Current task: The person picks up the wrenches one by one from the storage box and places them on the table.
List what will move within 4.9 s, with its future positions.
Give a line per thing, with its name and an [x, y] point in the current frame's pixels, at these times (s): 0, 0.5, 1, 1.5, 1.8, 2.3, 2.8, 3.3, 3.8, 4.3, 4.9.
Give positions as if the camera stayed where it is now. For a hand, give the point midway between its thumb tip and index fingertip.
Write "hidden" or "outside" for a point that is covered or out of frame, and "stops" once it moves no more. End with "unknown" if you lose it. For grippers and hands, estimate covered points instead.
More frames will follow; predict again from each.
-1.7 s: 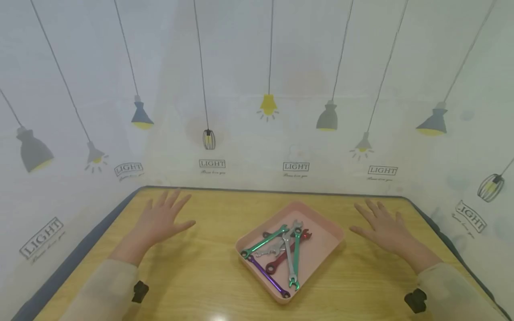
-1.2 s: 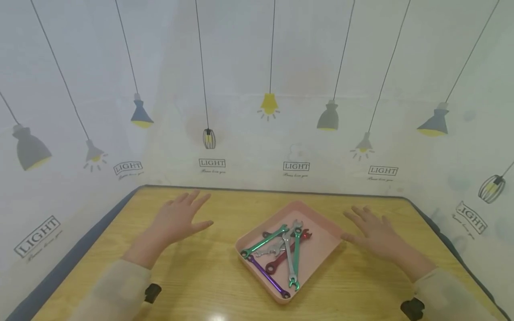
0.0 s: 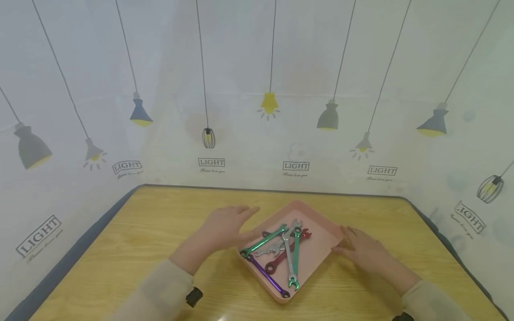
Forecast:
left hand: [260, 216] [277, 215] [285, 220] unknown

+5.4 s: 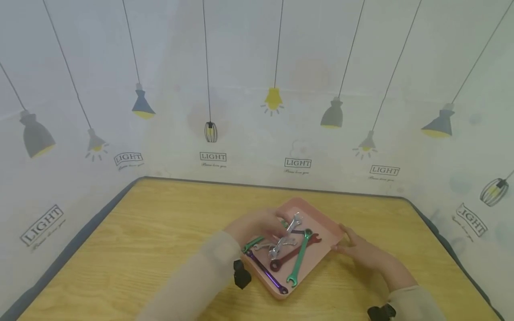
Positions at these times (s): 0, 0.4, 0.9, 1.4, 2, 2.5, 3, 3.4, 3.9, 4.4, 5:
slim silver open-end wrench: [284, 238] [272, 224] [250, 210] [230, 212] [224, 220] stops
left hand: [289, 227] [277, 215] [255, 203] [236, 203] [231, 213] [232, 214] [232, 208] [246, 205] [269, 207] [289, 223] [300, 237]

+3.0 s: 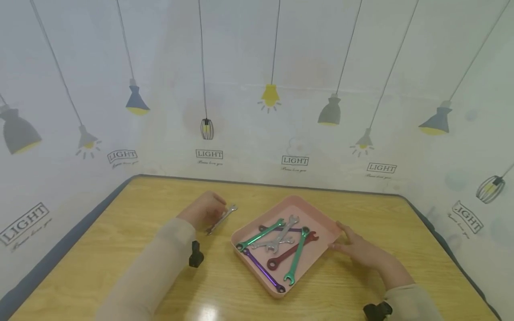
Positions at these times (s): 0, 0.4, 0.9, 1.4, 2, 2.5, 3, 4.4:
green combination wrench: [298, 256] [298, 256] [298, 256] [298, 256] [298, 256] [298, 256] [295, 251] [272, 224]
left hand: [229, 206] [243, 203] [266, 205] [286, 221] [298, 235] [301, 246] [295, 244] [275, 218]

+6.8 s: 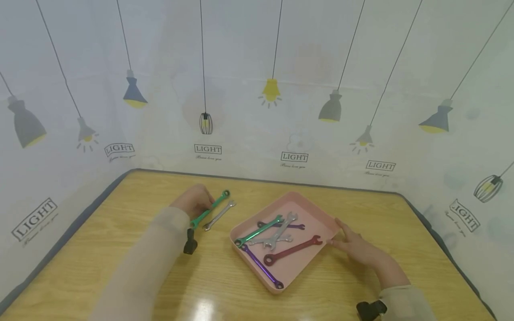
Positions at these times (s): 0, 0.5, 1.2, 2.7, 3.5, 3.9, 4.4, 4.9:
left hand: [215, 205] [216, 207] [227, 198] [296, 232] [296, 244] [295, 247] [296, 249] [294, 242]

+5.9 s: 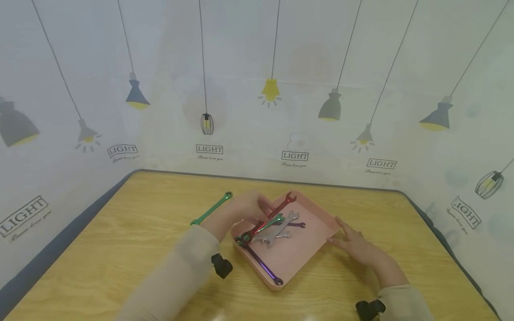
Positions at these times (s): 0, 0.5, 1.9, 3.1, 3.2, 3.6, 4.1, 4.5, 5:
red combination wrench: [267, 218] [245, 205] [203, 199] [202, 204] stops
left hand: [271, 213] [249, 201] [209, 196] [208, 200] [209, 199] [215, 193] [237, 195] [255, 200] [275, 209]

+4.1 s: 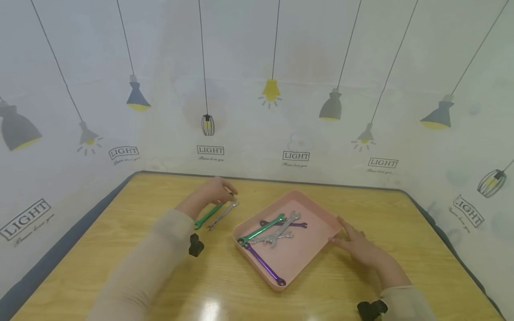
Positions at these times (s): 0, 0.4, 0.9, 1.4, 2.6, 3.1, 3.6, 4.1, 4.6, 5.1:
wide silver open-end wrench: [284, 228] [284, 228] [284, 228] [284, 228] [285, 228] [287, 230] [289, 227] [286, 214] [268, 213] [241, 213]
left hand: [238, 195] [257, 200] [277, 210] [291, 203] [287, 223] [288, 223] [292, 221] [287, 211] [271, 208] [244, 207]

